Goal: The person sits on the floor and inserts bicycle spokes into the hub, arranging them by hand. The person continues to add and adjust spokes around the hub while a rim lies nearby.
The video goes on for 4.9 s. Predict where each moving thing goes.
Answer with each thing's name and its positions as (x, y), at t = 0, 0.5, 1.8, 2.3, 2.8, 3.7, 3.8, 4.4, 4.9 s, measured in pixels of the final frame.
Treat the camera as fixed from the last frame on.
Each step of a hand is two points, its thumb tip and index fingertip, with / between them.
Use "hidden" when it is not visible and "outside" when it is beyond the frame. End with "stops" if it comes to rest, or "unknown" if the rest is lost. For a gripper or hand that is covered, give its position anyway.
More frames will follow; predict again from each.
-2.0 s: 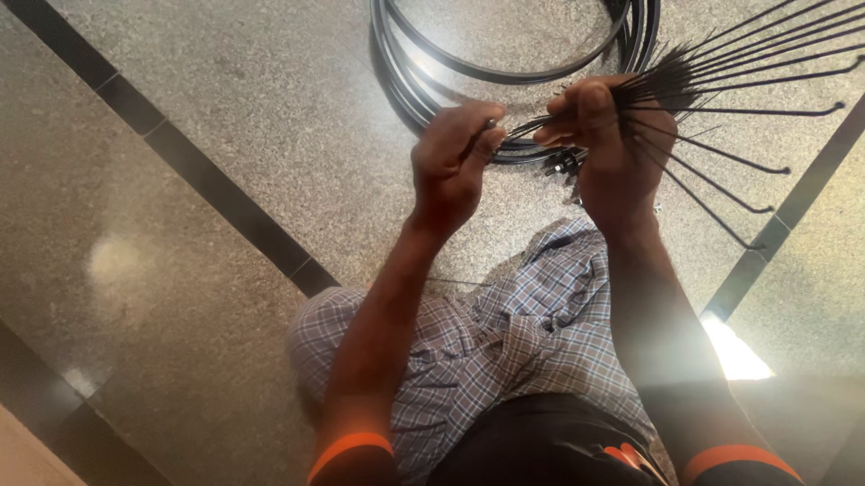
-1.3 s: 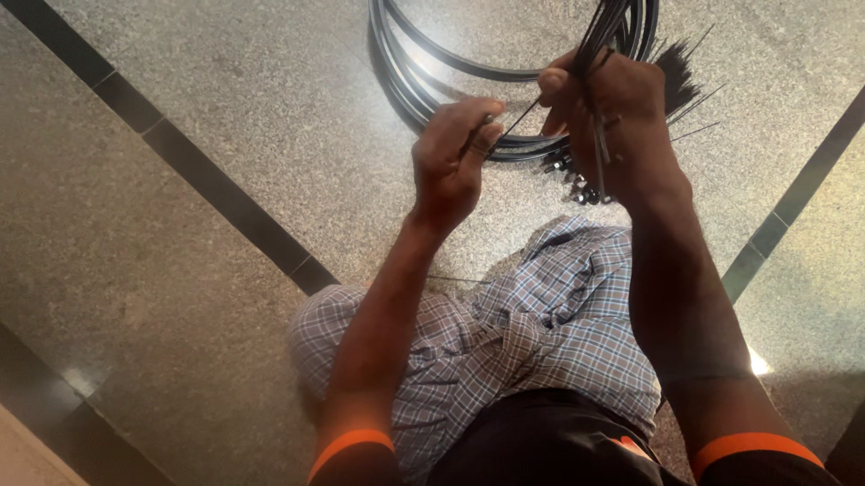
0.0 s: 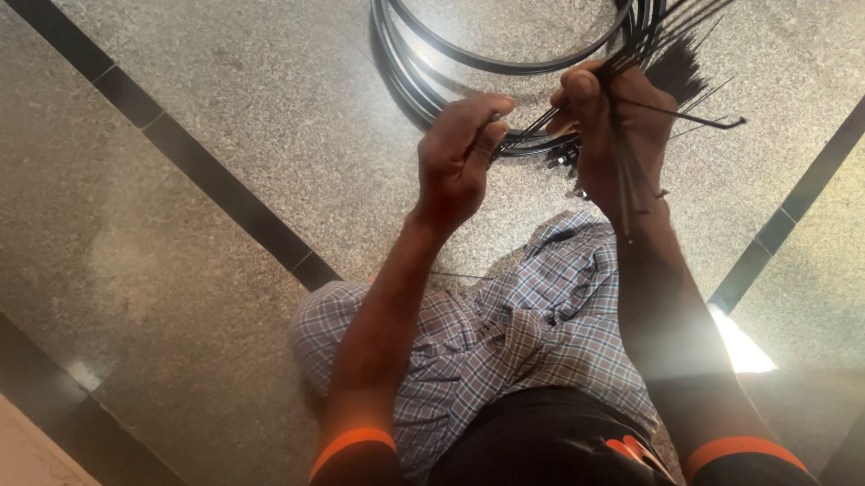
black bicycle hub: (491, 132) (492, 134) (493, 131) (491, 131) (493, 133) (492, 136) (488, 136) (445, 123) (455, 125)
bunch of black spokes: (615, 70) (620, 70) (612, 78) (619, 93) (610, 87) (583, 121) (587, 122) (497, 183) (495, 201)
left hand: (499, 122)/(507, 109) (503, 124)/(510, 111) (501, 119)/(511, 111) (493, 118)/(503, 106) (499, 122)/(509, 110) (493, 121)/(504, 107) (490, 121)/(500, 109) (436, 101)/(448, 88) (454, 107)/(464, 93)
right hand: (580, 76)/(568, 82) (591, 68)/(574, 80) (565, 85)/(568, 100) (574, 71)/(567, 90) (574, 64)/(561, 78) (528, 121)/(550, 136) (560, 108)/(563, 121) (488, 183)/(492, 181) (472, 197)/(472, 193)

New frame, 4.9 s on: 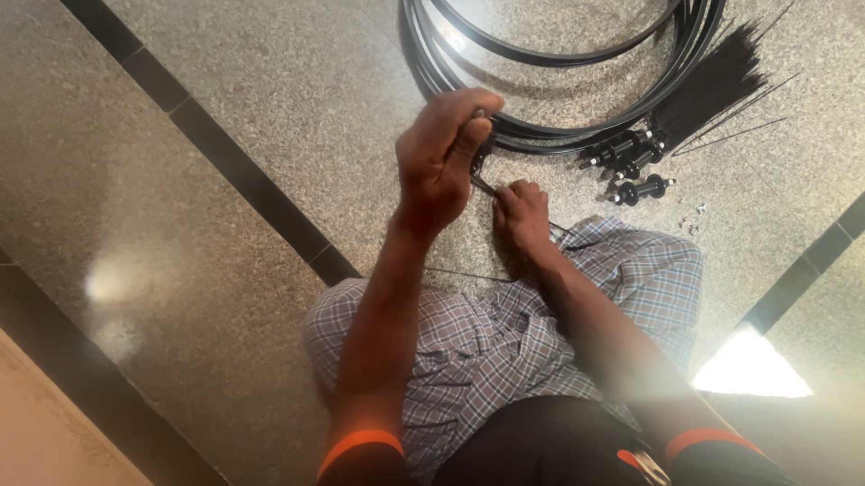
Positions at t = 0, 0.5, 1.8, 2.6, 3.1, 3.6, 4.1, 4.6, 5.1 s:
black bicycle hub: (481, 139) (513, 171) (588, 245) (629, 156) (718, 158) (660, 223) (574, 264) (519, 161) (484, 107)
left hand: (481, 121)/(492, 105) (522, 153)/(533, 144) (646, 260)/(659, 247) (616, 244)/(612, 193) (531, 80)/(518, 110) outside/(650, 34) (636, 3)/(621, 29) (548, 169)/(522, 59) (503, 102)/(494, 102)
right hand: (497, 202)/(497, 197) (471, 213)/(493, 132) (557, 278)/(544, 236) (616, 228)/(631, 190) (703, 216)/(726, 162) (739, 208)/(745, 163) (580, 153)/(558, 153) (549, 80)/(523, 94) (482, 125)/(485, 82)

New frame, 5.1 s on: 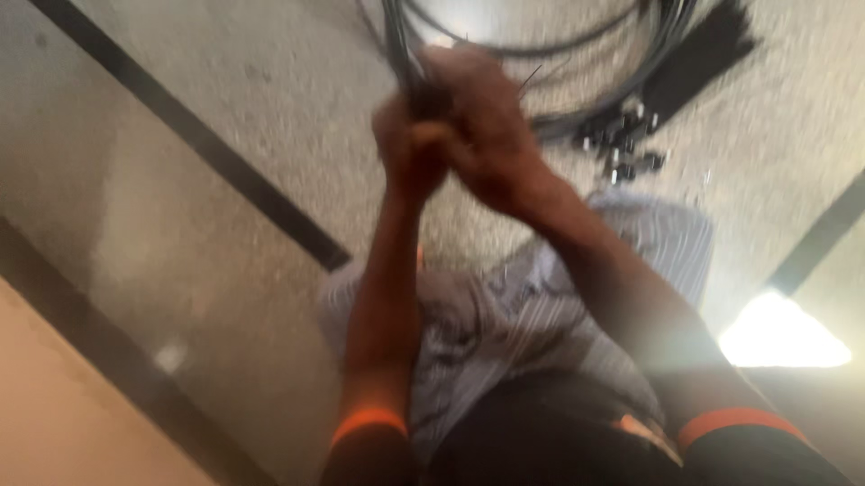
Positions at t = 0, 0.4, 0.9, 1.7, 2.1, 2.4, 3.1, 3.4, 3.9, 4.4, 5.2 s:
black bicycle hub: (430, 108) (404, 139) (400, 111) (427, 123) (421, 130) (423, 120) (430, 120) (445, 119) (461, 124) stops
single black spoke: (460, 281) (460, 281) (467, 260) (496, 140) (480, 120) (494, 107) (615, 138) (603, 138) (565, 155) (555, 164) (570, 211)
left hand: (448, 101)/(447, 102) (432, 89)/(440, 100) (390, 61)/(389, 71) (428, 75)/(426, 89) (376, 67)/(374, 78) (388, 56)/(386, 71) (373, 85)/(366, 95) (361, 92)/(361, 107) (357, 92)/(372, 116) (362, 95)/(377, 115) (352, 88)/(368, 111)
right hand: (422, 126)/(423, 86) (515, 231)/(512, 228) (469, 273)/(468, 264) (484, 154)/(489, 136) (471, 121)/(478, 116) (509, 99)/(508, 108) (613, 131)/(600, 127) (591, 150)/(583, 122) (541, 159)/(537, 129) (604, 164)/(601, 128) (561, 218)/(557, 190)

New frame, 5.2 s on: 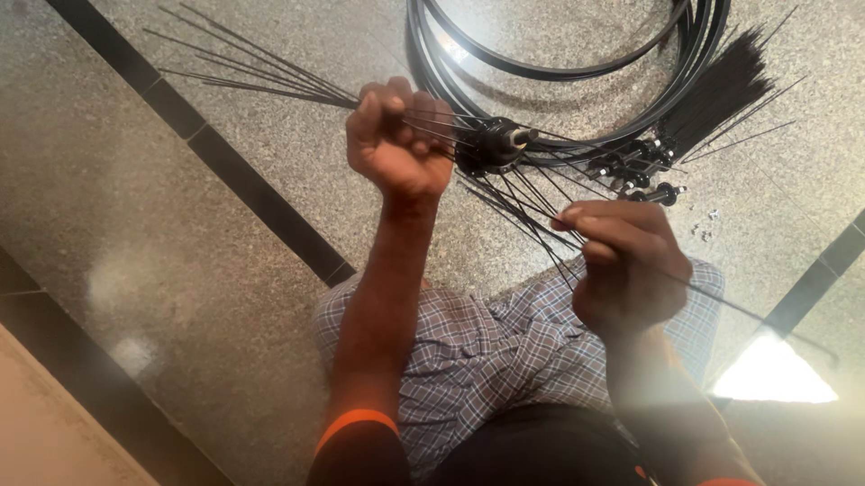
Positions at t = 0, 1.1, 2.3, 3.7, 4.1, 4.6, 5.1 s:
black bicycle hub: (488, 144) (479, 133) (478, 136) (469, 117) (467, 119) (463, 125) (455, 137)
single black spoke: (662, 273) (596, 162) (614, 148) (458, 136) hidden hidden hidden
left hand: (373, 96)/(388, 121) (362, 89)/(384, 116) (364, 114)/(389, 123) (345, 92)/(377, 113) (346, 98)/(373, 119) (341, 98)/(365, 114) (375, 103)/(391, 126)
right hand: (589, 252)/(585, 221) (527, 156)/(526, 135) (530, 145)/(523, 138) (460, 141)/(464, 122) (459, 134)/(463, 136) (474, 141)/(476, 146) (515, 218)/(515, 197)

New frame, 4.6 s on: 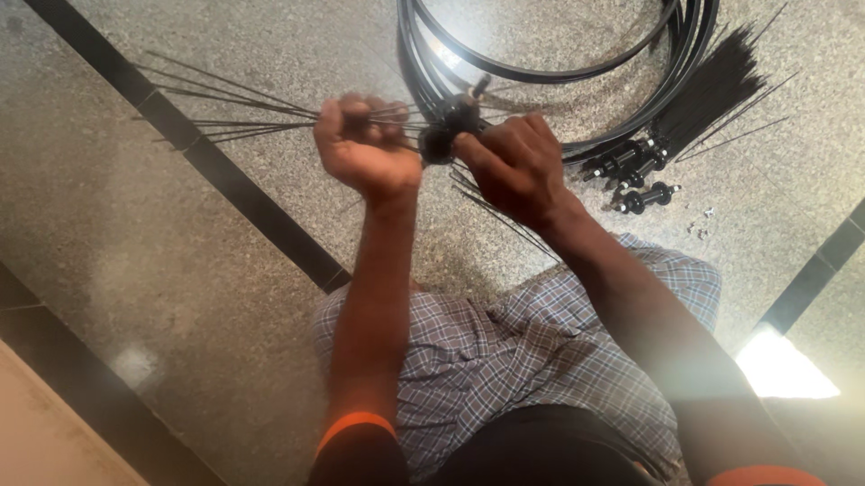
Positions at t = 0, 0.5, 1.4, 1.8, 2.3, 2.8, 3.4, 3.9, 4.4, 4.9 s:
black bicycle hub: (450, 127) (441, 138) (409, 121) (424, 113) (428, 109) (442, 125) stops
small bunch of black spokes: hidden hidden hidden (531, 248) (592, 243) (628, 224) (620, 213) (619, 209) (606, 212) (602, 168)
left hand: (330, 105)/(354, 120) (361, 108)/(378, 130) (251, 108)/(298, 116) (265, 102)/(313, 108) (273, 100)/(316, 105) (283, 113)/(331, 124) (287, 117)/(335, 127) (285, 117)/(333, 127) (289, 121)/(335, 130) (292, 122)/(339, 132)
right hand: (463, 142)/(464, 147) (511, 218)/(509, 197) (508, 206)/(504, 200) (518, 249)/(518, 246) (565, 232)/(554, 232) (625, 233)/(611, 204) (608, 222)/(599, 192) (613, 214)/(605, 187) (590, 210)/(585, 182) (568, 161)/(555, 146)

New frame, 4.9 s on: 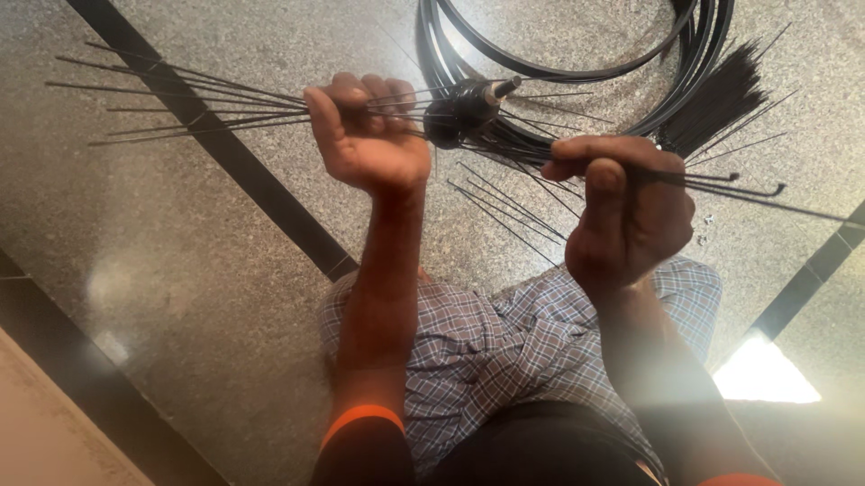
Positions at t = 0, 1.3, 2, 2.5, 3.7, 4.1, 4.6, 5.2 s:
small bunch of black spokes: (642, 173) (647, 136) (644, 135) (607, 91) (591, 133) (614, 105) (646, 78) hidden
left hand: (310, 99)/(358, 115) (301, 95)/(354, 107) (302, 93)/(355, 109) (302, 90)/(353, 106) (300, 82)/(346, 101) (304, 78)/(347, 103) (304, 75)/(349, 99) (308, 74)/(351, 96)
right hand: (608, 162)/(592, 147) (578, 134)/(566, 119) (579, 131)/(564, 119) (527, 117)/(519, 121) (548, 141)/(536, 140) (624, 100)/(604, 91) (550, 106)/(535, 97) (515, 109)/(533, 80)

